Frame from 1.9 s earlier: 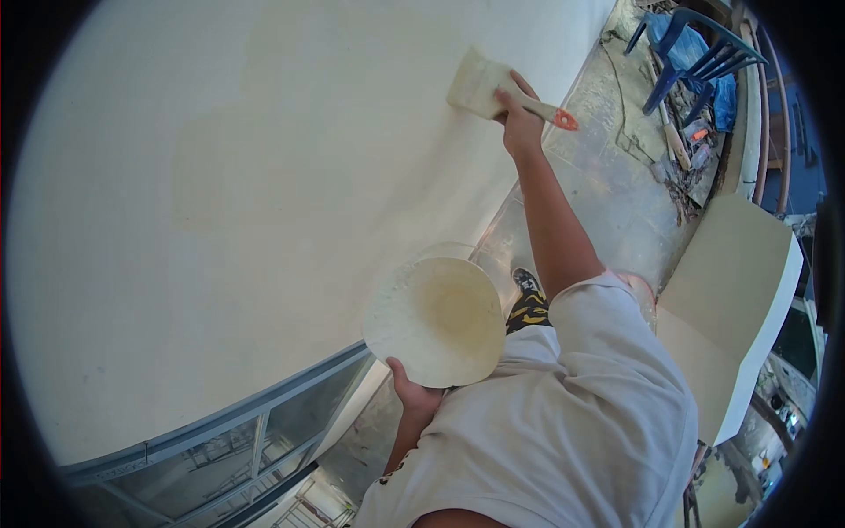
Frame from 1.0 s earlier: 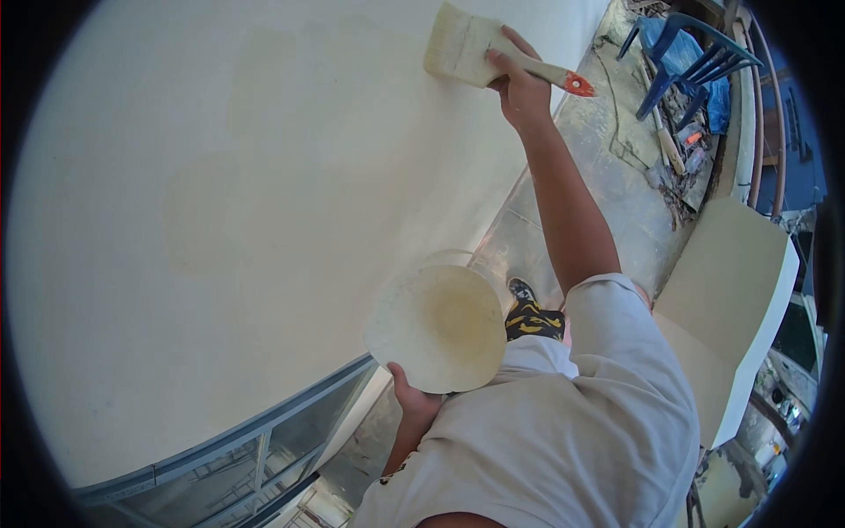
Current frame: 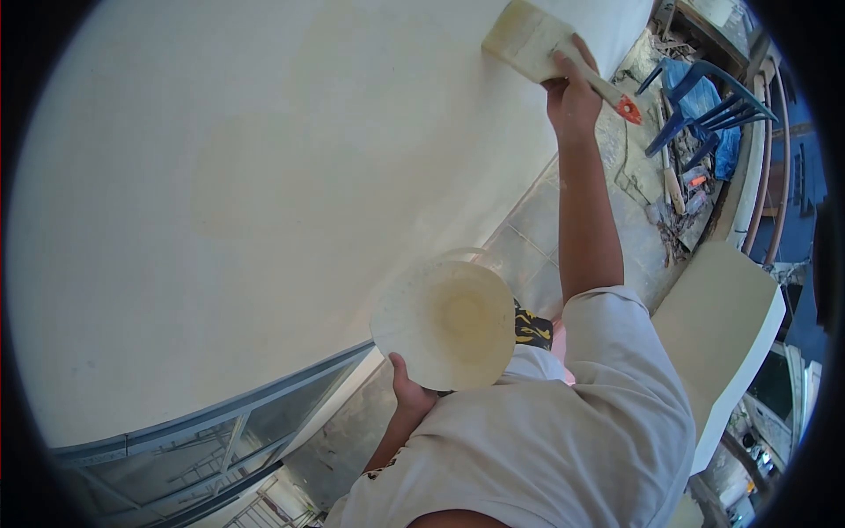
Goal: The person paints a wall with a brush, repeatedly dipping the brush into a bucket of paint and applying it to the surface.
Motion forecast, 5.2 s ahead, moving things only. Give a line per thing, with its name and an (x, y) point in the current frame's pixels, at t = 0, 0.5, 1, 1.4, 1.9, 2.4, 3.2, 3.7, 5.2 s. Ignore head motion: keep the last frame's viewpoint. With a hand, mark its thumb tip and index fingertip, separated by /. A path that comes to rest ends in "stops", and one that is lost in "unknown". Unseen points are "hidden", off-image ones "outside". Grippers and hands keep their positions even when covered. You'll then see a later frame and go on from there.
wide paintbrush with orange-tipped handle: (554, 55) (549, 78) (466, 145) (418, 264) (387, 422) (366, 412) (394, 444) (405, 342) (405, 294)
small white paint bucket: (444, 325) (438, 330) (429, 344) (409, 365) (390, 382) (374, 405) (382, 399) (388, 395) (386, 392)
left hand: (392, 352)/(418, 332) (390, 356)/(415, 337) (378, 366)/(402, 347) (359, 379)/(387, 362) (346, 398)/(365, 371) (341, 422)/(355, 393) (338, 404)/(365, 387) (344, 401)/(368, 387) (346, 404)/(368, 389)
right hand: (557, 63)/(566, 44) (553, 71)/(561, 52) (453, 140)/(470, 113) (409, 285)/(435, 209) (380, 423)/(375, 400) (362, 416)/(354, 397) (394, 447)/(385, 437) (403, 354)/(422, 323) (391, 288)/(409, 260)

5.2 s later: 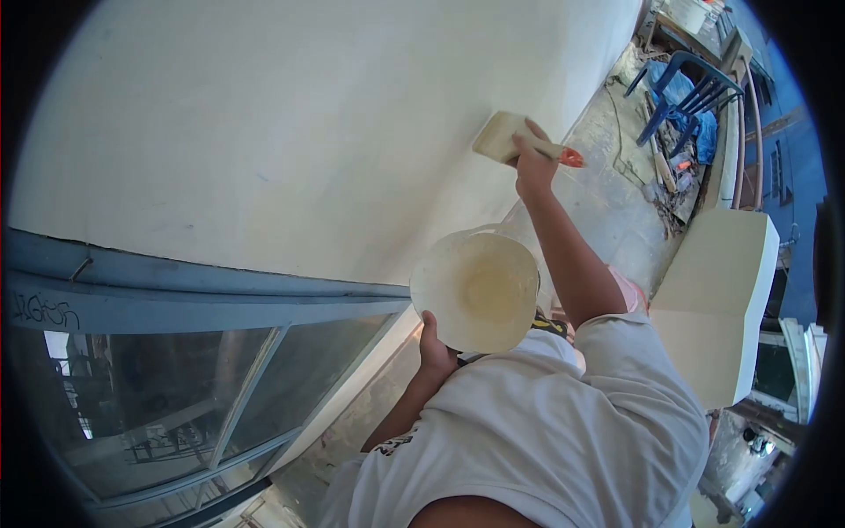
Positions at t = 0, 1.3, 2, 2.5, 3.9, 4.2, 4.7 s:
wide paintbrush with orange-tipped handle: (520, 141) (482, 22) (439, 239) (426, 234) (509, 252) (513, 234) (537, 271)
small white paint bucket: (474, 290) (478, 289) (457, 304) (455, 309) (495, 280) (501, 263) (488, 272)
left hand: (425, 310)/(446, 296) (424, 306)/(446, 292) (419, 316)/(438, 303) (416, 323)/(437, 307) (450, 310)/(453, 279) (458, 296)/(458, 265) (436, 291)/(457, 276)
right hand: (514, 128)/(523, 112) (480, 12)/outside (430, 236)/(444, 206) (406, 222)/(423, 199) (500, 262)/(494, 234) (505, 246)/(499, 219) (532, 280)/(529, 249)

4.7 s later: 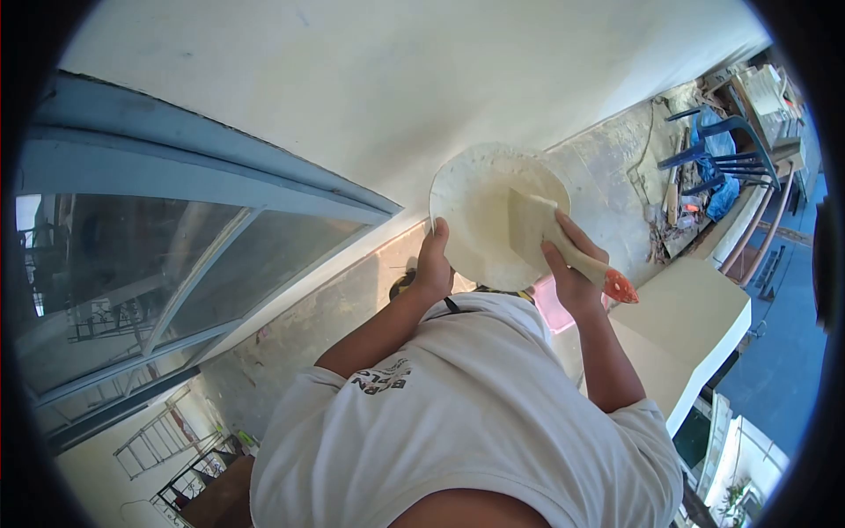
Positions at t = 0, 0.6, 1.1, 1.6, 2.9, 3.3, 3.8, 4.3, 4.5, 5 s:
wide paintbrush with orange-tipped handle: (554, 238) (499, 251) (474, 105) (475, 96) (476, 170) (494, 171) (463, 172) (503, 173) (524, 265) (645, 237)
small white paint bucket: (496, 218) (421, 269) (402, 270) (408, 272) (386, 273) (389, 274) (392, 273) (412, 267) (420, 264) (546, 210)
left hand: (437, 217)/(461, 209) (367, 253)/(396, 251) (351, 261)/(378, 258) (357, 263)/(385, 259) (340, 266)/(364, 264) (343, 264)/(367, 262) (345, 261)/(371, 259) unknown
right hand: (546, 245)/(555, 213) (507, 258)/(524, 230) (469, 107)/(510, 88) (471, 80)/(525, 47) (473, 154)/(500, 145) (488, 166)/(520, 153) (456, 164)/(492, 150) (494, 184)/(556, 141) (534, 268)/(563, 245) (647, 239)/(663, 219)

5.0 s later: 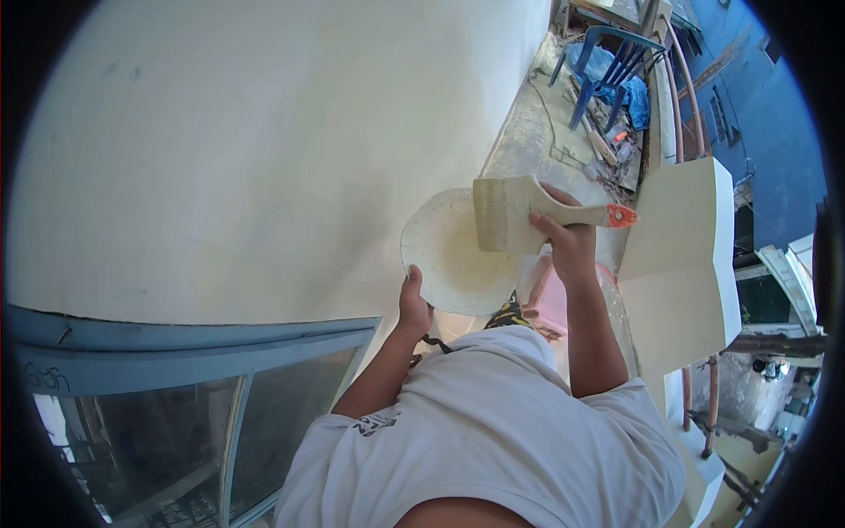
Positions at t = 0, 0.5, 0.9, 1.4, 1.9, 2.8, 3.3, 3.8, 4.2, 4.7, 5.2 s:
wide paintbrush with orange-tipped handle: (535, 214) (569, 116) (552, 76) (542, 55) (556, 35) (553, 77) (552, 100) (551, 99) (548, 101) (545, 105) (537, 96)
small white paint bucket: (462, 252) (528, 147) (542, 99) (542, 74) (536, 54) (505, 118) (501, 145) (498, 145) (496, 145) (493, 145) (488, 142)
left hand: (409, 263)/(428, 253) (482, 162)/(490, 157) (504, 109)/(510, 108) (507, 82)/(509, 84) (511, 56)/(512, 63) (471, 122)/(484, 127) (464, 149)/(478, 153) unknown
right hand: (534, 215)/(541, 185) (565, 124)/(559, 103) (549, 82)/(548, 67) (541, 56)/(547, 54) (556, 33)/(550, 31) (557, 72)/(551, 68) (555, 96)/(551, 92) (552, 96)/(548, 89) (548, 101)/(545, 93) (546, 102)/(543, 97) (543, 89)/(536, 84)

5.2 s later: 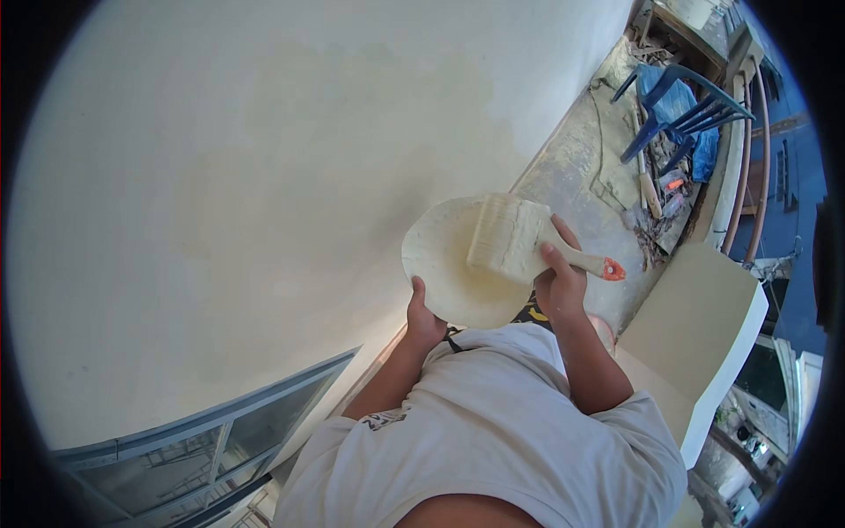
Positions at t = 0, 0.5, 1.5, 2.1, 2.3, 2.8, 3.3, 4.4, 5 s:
wide paintbrush with orange-tipped handle: (535, 244) (460, 50) (441, 121) (403, 123) (372, 146) (406, 177) (491, 120) (506, 55) (492, 45)
small white paint bucket: (467, 260) (459, 271) hidden (461, 278) (472, 269) (473, 272) (462, 277) (465, 268) (472, 265)
right hand: (545, 241)/(546, 214) (469, 50)/(490, 29) (438, 107)/(462, 81) (399, 121)/(423, 88) (372, 139)/(395, 106) (400, 163)/(409, 138) (490, 106)/(501, 93) (509, 44)/(521, 32) (493, 30)/(508, 19)

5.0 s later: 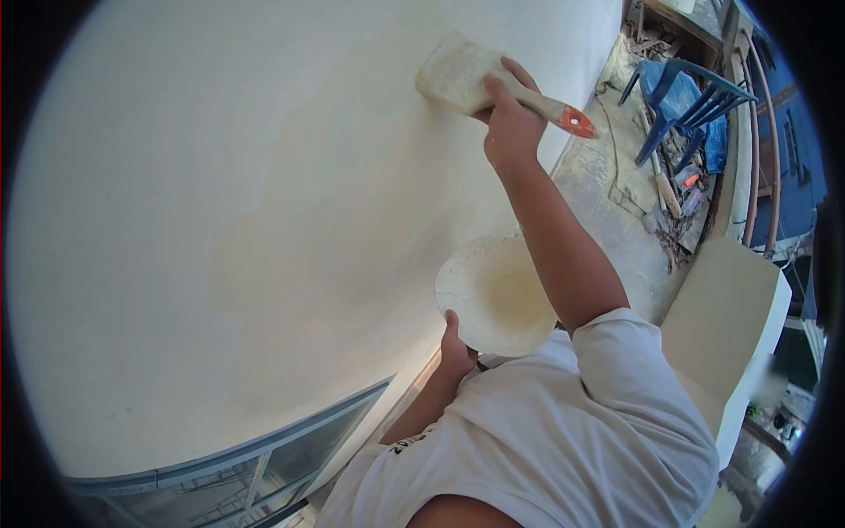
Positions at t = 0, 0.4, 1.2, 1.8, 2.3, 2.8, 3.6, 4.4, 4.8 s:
wide paintbrush with orange-tipped handle: (491, 84) (489, 76) (502, 101) (478, 118) (543, 80) (523, 81) (522, 131) (557, 97) (546, 103)
small white paint bucket: (496, 294) (500, 296) (491, 297) (481, 309) (495, 294) (510, 264) (494, 284) (490, 278) (496, 273)
left hand: (448, 309)/(471, 300) (454, 310)/(477, 302) (449, 313)/(470, 305) (443, 322)/(463, 315) (454, 309)/(474, 301) (470, 282)/(488, 275) (450, 302)/(470, 292) (445, 298)/(467, 288) (449, 293)/(470, 283)
right hand: (489, 70)/(502, 54) (494, 74)/(503, 57) (510, 97)/(514, 75) (489, 118)/(491, 97) (545, 82)/(547, 67) (520, 76)/(522, 64) (514, 121)/(518, 108) (550, 98)/(556, 83) (543, 102)/(548, 88)

